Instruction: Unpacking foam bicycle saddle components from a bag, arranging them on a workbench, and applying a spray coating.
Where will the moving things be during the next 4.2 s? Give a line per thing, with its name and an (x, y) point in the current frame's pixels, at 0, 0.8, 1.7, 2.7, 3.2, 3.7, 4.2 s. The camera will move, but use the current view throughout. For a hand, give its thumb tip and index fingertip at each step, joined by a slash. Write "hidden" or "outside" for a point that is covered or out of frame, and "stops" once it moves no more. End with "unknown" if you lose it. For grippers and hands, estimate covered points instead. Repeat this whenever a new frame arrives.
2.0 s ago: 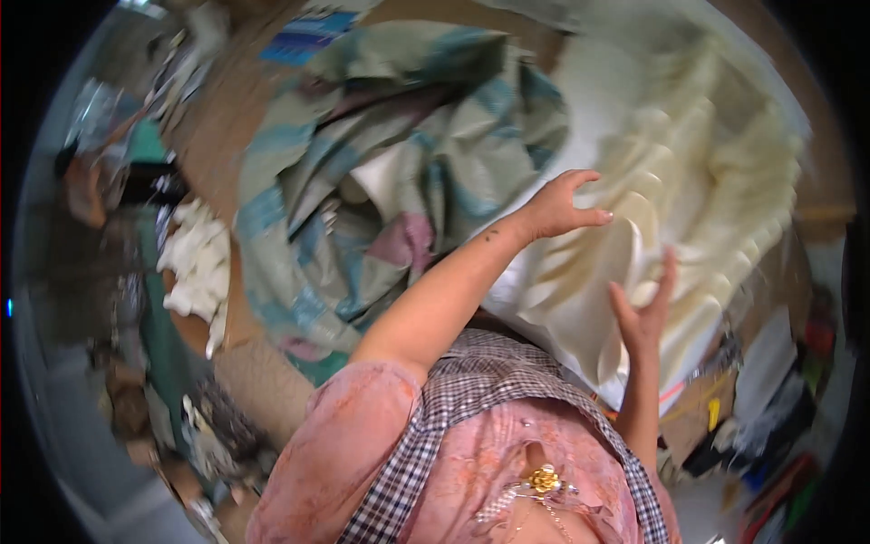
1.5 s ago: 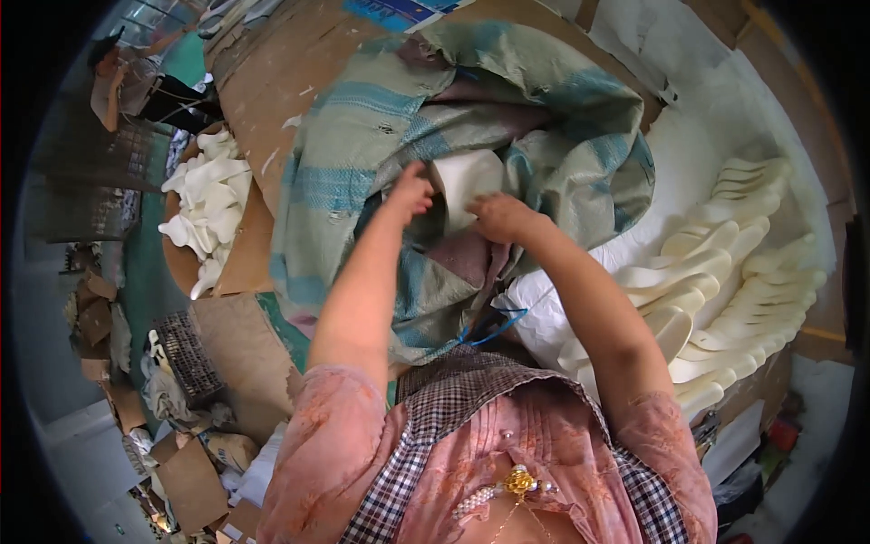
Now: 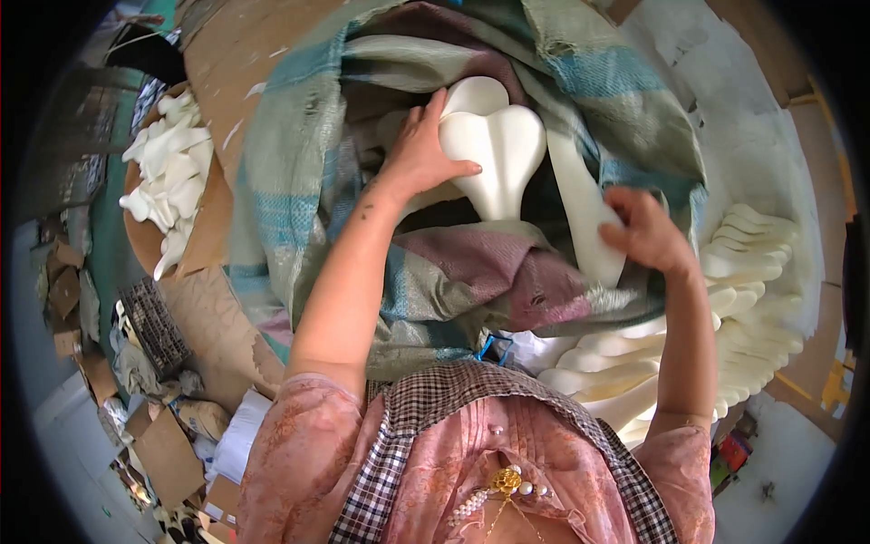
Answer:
small bunch of white foam saddle pads: (489, 150) (465, 165) (412, 166) (439, 235) (455, 224) (446, 227) (718, 191)
left hand: (471, 168)/(438, 95) (430, 196)/(410, 187) (416, 191)/(374, 156) (423, 247)/(451, 219) (455, 245)/(477, 225) (410, 257)/(428, 214) (695, 220)/(711, 137)
right hand: (608, 231)/(608, 221) (528, 221)/(507, 205) (434, 170)/(435, 144) (521, 227)/(504, 194) (587, 193)/(591, 179) (592, 228)/(588, 181) (742, 281)/(744, 159)

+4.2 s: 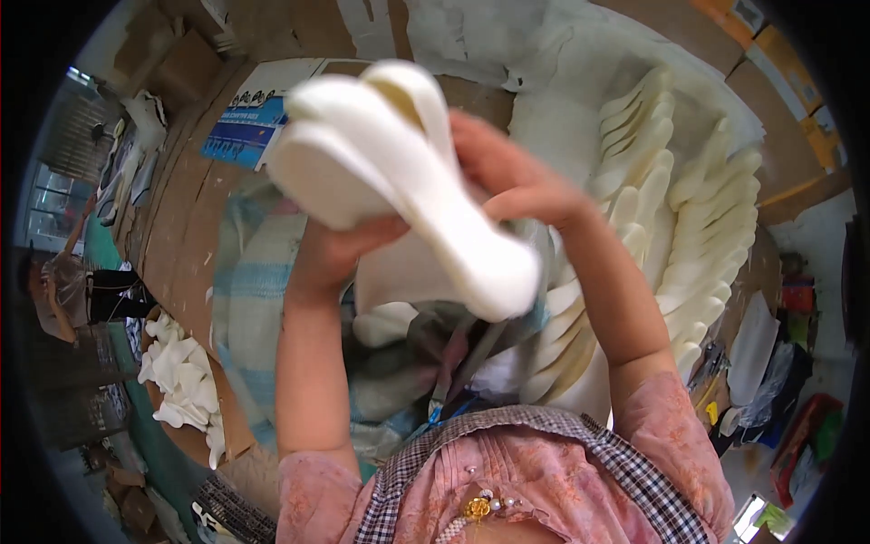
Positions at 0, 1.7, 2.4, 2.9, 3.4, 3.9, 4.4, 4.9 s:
green striped woven sack: (381, 320) (376, 274) (366, 291) (314, 323) (268, 345) (249, 351) (249, 377) (274, 343)
small bunch of white foam saddle pads: (401, 184) (548, 116) stops
white foam saddle pad: hidden (387, 310) (304, 356) (560, 178) (549, 188) stops
nested stack of white foam saddle pads: hidden hidden hidden hidden (298, 324) (298, 324) (298, 324) (292, 367)
left hand: (406, 221)/(386, 145) (360, 287)/(359, 279) (238, 323)/(244, 312) (151, 370)/(154, 367) (234, 328)/(234, 322) (236, 427)/(220, 410) (298, 404)/(299, 401) (347, 409)/(332, 406)
right hand: (495, 213)/(426, 121) (620, 84)/(644, 76) (381, 354)/(336, 326) (570, 151)/(577, 153) (327, 362)/(315, 357) (226, 310)/(228, 301) (350, 422)/(347, 422) (311, 333)/(300, 301)

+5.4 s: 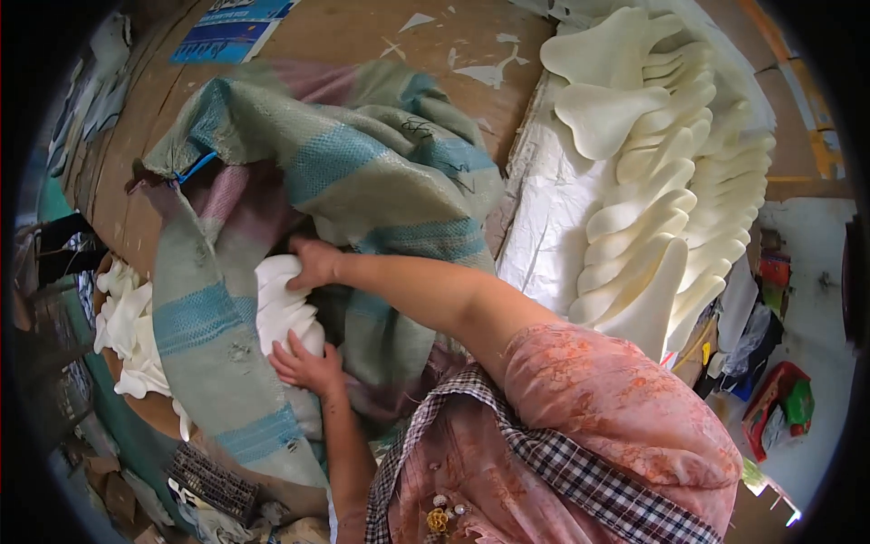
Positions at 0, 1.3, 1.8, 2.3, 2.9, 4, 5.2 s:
green striped woven sack: (326, 245) (326, 245) (326, 245) (326, 245) (326, 245) (326, 245) (353, 312)
nested stack of white foam saddle pads: (288, 313) (249, 519) (98, 163) (726, 126) (677, 177) (682, 201) (695, 164)
left hand: (322, 348)/(288, 332) (299, 471)/(238, 454) unknown
right hand: (293, 289)/(291, 249) outside unknown

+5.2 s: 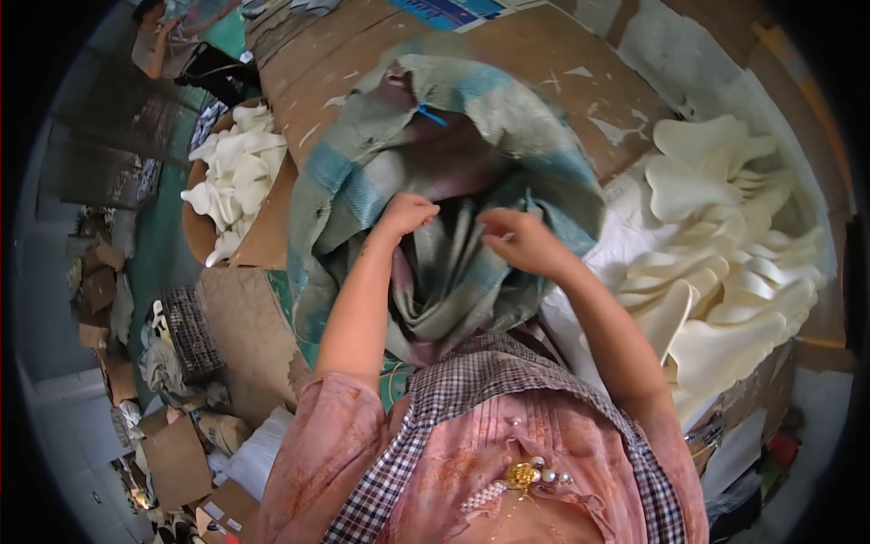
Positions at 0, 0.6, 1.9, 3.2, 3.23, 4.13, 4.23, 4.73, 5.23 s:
green striped woven sack: (442, 204) (454, 134) (447, 138) (447, 138) (447, 138) (425, 119) (424, 130) (425, 109) (425, 109)
white foam saddle pad: hidden hidden (281, 120) (670, 216) (673, 221) hidden hidden hidden hidden
white foam saddle pad: hidden hidden (429, 147) (678, 212) (680, 217) hidden hidden hidden hidden
long stack of white foam saddle pads: hidden (433, 105) (433, 105) (433, 105) (433, 105) (433, 105) (433, 105) (435, 121) (405, 118)
left hand: (436, 205)/(435, 202) (420, 69)/(417, 60) (257, 175)/(245, 175) (471, 196)/(470, 188) (474, 193)/(473, 186) (442, 119)/(438, 119) (455, 147)/(454, 149) (399, 135)/(403, 150) (379, 137)/(346, 144)
right hand: (495, 241)/(489, 220) (488, 95)/(484, 86) (457, 71)/(447, 65) (698, 207)/(706, 214) (703, 209)/(711, 217) (474, 59)/(474, 57) (487, 91)/(487, 87) (479, 82)/(482, 67) (473, 113)/(478, 105)

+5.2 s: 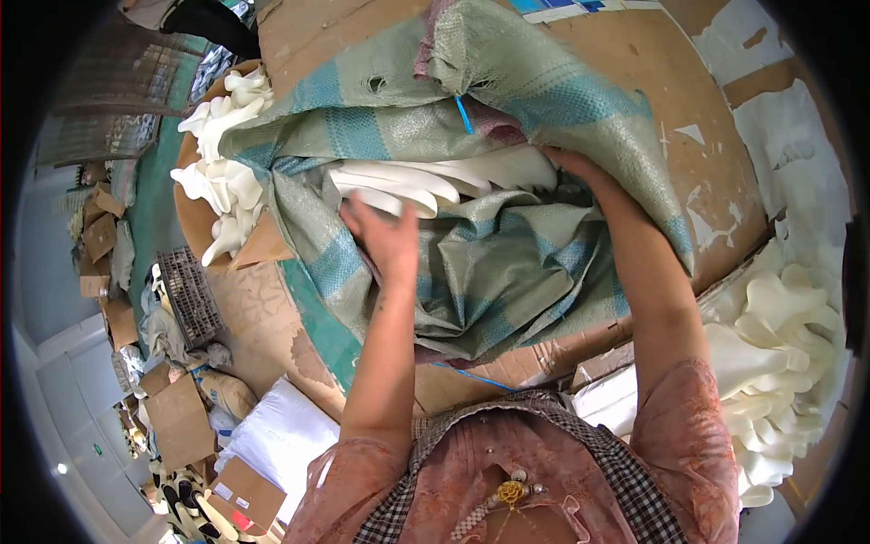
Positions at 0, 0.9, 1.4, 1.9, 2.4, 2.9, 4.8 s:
green striped woven sack: (469, 190) (410, 188) (386, 150) (478, 205) stops
long stack of white foam saddle pads: (442, 180) (375, 113) (353, 94) (351, 88) (322, 145) (439, 229) outside
left hand: (398, 197)/(347, 196) (300, 150)/(304, 136) (454, 215)/(452, 208) (353, 108)/(311, 88) (384, 153)/(358, 127) (441, 240)/(415, 202) unknown
right hand: (534, 151)/(540, 131) (521, 148)/(540, 111) (439, 22)/outside (446, 28)/outside (453, 34)/(442, 16) (486, 139)/(498, 93) unknown

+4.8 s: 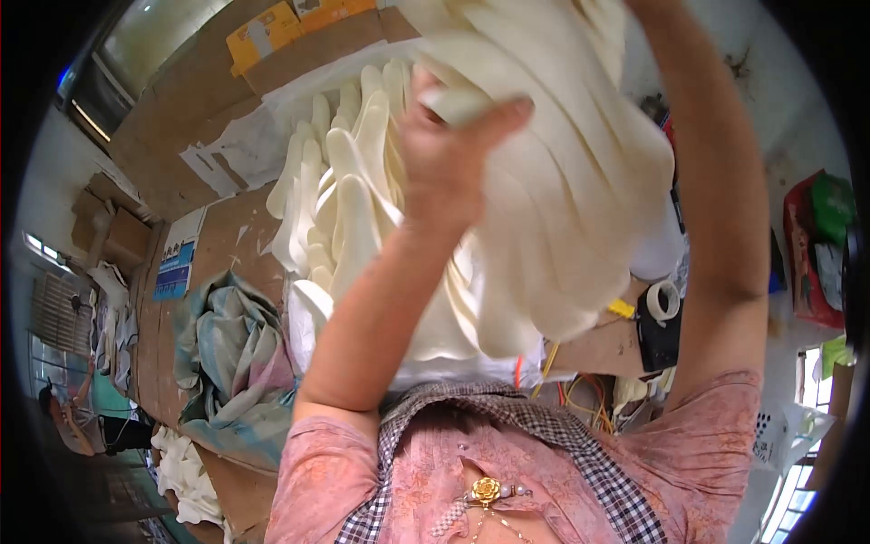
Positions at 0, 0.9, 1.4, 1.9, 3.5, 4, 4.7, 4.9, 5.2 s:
green striped woven sack: (234, 364) (234, 364) (234, 364) (234, 364) (291, 486) (286, 517) outside stops
long stack of white foam saddle pads: (557, 170) (554, 168) (541, 168) (518, 180) stops
spray gun with hoses: hidden (542, 303) (542, 303) (542, 303) (542, 303) (542, 303) (542, 303) (535, 330) (530, 322)
left hand: (513, 118)/(480, 72) (517, 133)/(486, 133) (504, 114)/(486, 93) (471, 97)/(464, 90) (338, 536)/(341, 536) (272, 527)/(272, 524) (338, 352)/(323, 338) (343, 349)/(330, 336) (349, 349)/(332, 333)
right hand: outside (539, 70)/(536, 58) (546, 121)/(539, 126) (597, 174)/(594, 179) (244, 438)/(236, 434) (405, 436)/(413, 432) (570, 316)/(566, 275) (575, 345)/(553, 308) (565, 328)/(555, 313)

